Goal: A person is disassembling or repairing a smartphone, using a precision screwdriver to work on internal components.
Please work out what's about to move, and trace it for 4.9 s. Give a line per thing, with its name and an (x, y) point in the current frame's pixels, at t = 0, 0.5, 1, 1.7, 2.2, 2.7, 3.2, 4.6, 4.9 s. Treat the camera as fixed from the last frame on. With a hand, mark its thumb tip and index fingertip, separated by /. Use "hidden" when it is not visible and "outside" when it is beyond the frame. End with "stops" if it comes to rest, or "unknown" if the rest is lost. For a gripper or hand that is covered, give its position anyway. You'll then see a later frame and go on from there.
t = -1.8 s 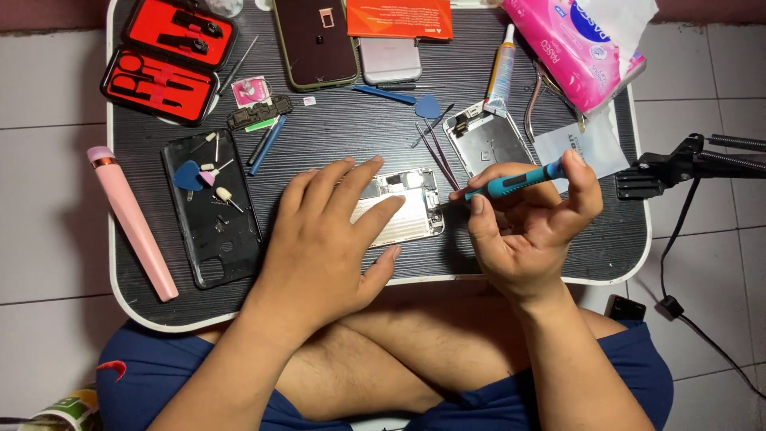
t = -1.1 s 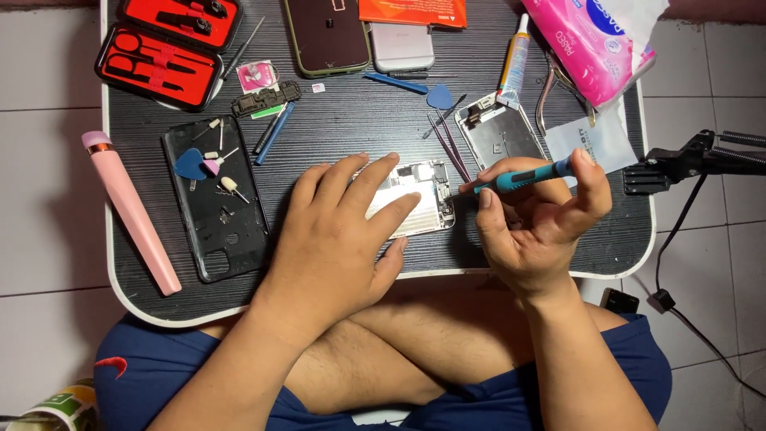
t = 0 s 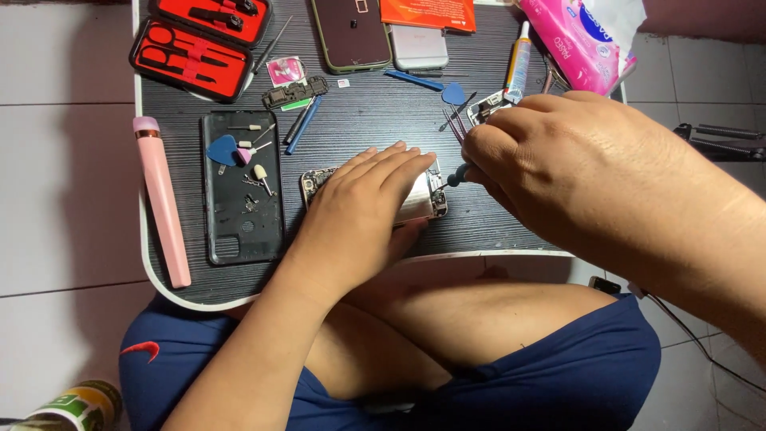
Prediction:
blue precision screwdriver: (461, 174) (483, 166) (476, 169) (552, 160) (760, 140) (641, 152) (650, 168) (579, 212) (578, 211)
opened phone body with exposed internals: (373, 196) (378, 192) (378, 195) (376, 190) (382, 192) (396, 195) (390, 198) stops
left hand: (416, 219)/(427, 156) (425, 218)/(422, 204) (429, 212)/(427, 183) (424, 221)/(435, 189) (426, 219)/(439, 189) (438, 224)/(455, 178) (485, 228)/(499, 187) (459, 201)/(455, 194) (459, 200)/(459, 195)
right hand: (478, 174)/(505, 164) (495, 172)/(525, 159) (475, 181)/(494, 132) (564, 183)/(564, 152) (712, 165)/(751, 119) (604, 167)/(743, 145) (609, 181)/(730, 156) (519, 215)/(661, 212) (518, 215)/(658, 209)

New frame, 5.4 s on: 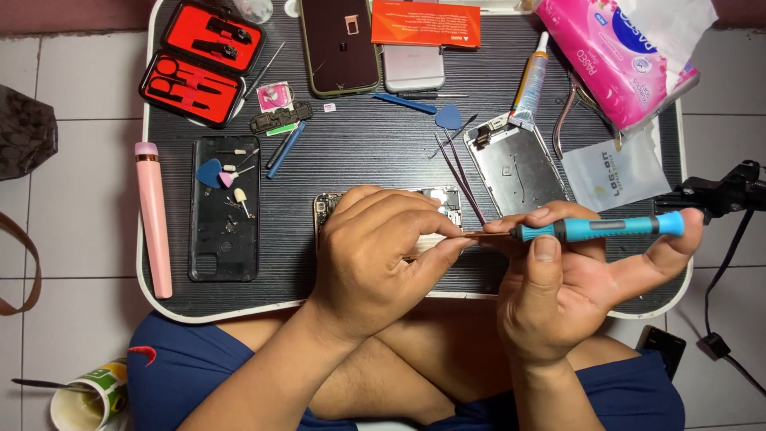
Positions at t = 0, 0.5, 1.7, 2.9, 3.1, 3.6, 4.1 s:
blue precision screwdriver: (589, 229) (587, 212) (554, 184) (532, 185) (531, 184) (527, 187) (511, 193)
left hand: (462, 239)/(447, 240) (471, 246)/(449, 215) (411, 263)/(416, 196) (413, 261)/(420, 196) (413, 260)/(420, 195) (415, 260)/(418, 183) (414, 259)/(418, 178)
right hand: (543, 234)/(680, 216) (555, 222)/(660, 186) (521, 200)/(613, 164) (502, 202)/(578, 165) (503, 202)/(576, 164) (498, 201)/(570, 168) (508, 205)/(559, 185)

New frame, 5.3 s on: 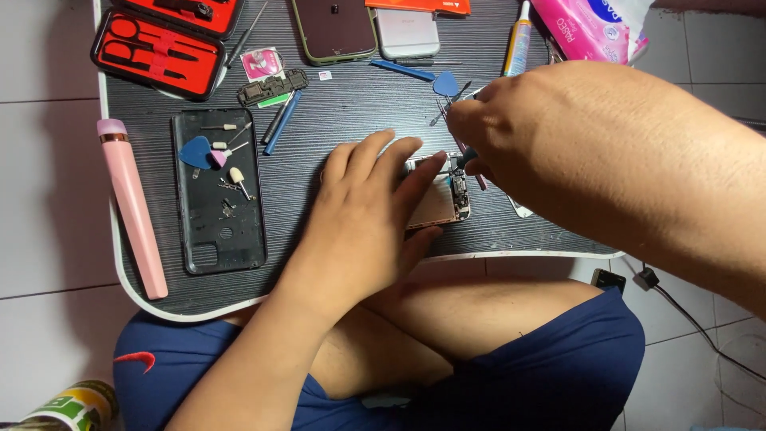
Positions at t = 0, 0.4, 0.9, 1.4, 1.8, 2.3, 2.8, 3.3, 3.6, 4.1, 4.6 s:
blue precision screwdriver: (467, 157) (478, 156) (479, 160) (485, 161) (490, 161) (488, 160) (477, 167) (597, 118) (684, 155) (651, 155) (648, 154)
opened phone body with exposed internals: (396, 198) (396, 193) (395, 192) (394, 193) (397, 194) (396, 195) (396, 195) (397, 192) (404, 198) (412, 194) (411, 192)
left hand: (430, 230)/(437, 154) (441, 221)/(456, 160) (437, 218)/(438, 144) (440, 218)/(456, 161) (446, 219)/(456, 125) (447, 219)/(454, 124) (446, 221)/(454, 126) (450, 223)/(459, 161) (457, 227)/(463, 175) (456, 221)/(453, 178) (455, 222)/(457, 176)
right hand: (485, 159)/(496, 149) (496, 145)/(513, 147) (516, 158)/(535, 144) (481, 179)/(546, 178) (514, 157)/(532, 142) (519, 155)/(527, 138) (496, 174)/(519, 142) (585, 137)/(598, 98) (661, 167)/(689, 142) (649, 160)/(659, 141) (641, 159)/(654, 136)

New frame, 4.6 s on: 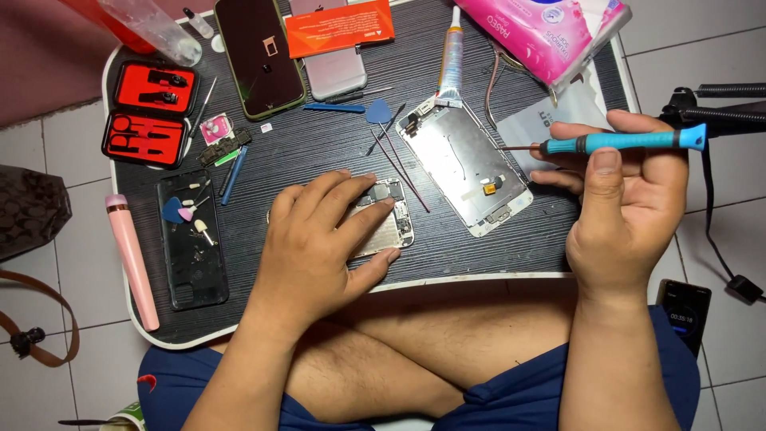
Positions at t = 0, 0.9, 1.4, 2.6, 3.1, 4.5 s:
blue precision screwdriver: (613, 142) (634, 138) stops
left hand: (396, 247)/(388, 200) (398, 251)/(392, 201) (397, 250)/(391, 203) (396, 250)/(368, 222) (397, 251)/(391, 204) (395, 251)/(391, 206)
right hand: (600, 150)/(620, 117) (627, 143)/(646, 111) (629, 144)/(648, 111) (630, 146)/(649, 112) (626, 147)/(642, 114) (629, 146)/(643, 114)

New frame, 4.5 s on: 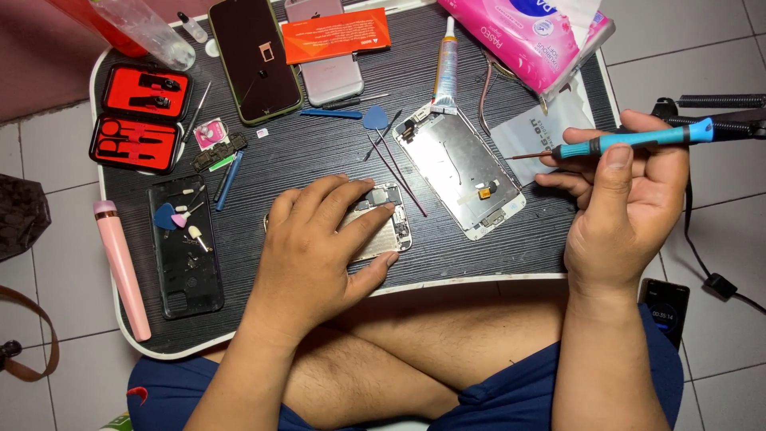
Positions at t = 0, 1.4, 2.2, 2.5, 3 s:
blue precision screwdriver: (622, 142) (606, 142) (607, 166) (561, 212) (566, 225)
left hand: (394, 252)/(389, 207) (472, 242)/(437, 170) (439, 213)/(441, 201) (434, 220)/(428, 216) (441, 225)/(429, 221)
right hand: (620, 146)/(633, 115) (568, 165)/(691, 106) (564, 184)/(714, 139) (509, 223)/(659, 197) (514, 230)/(672, 224)

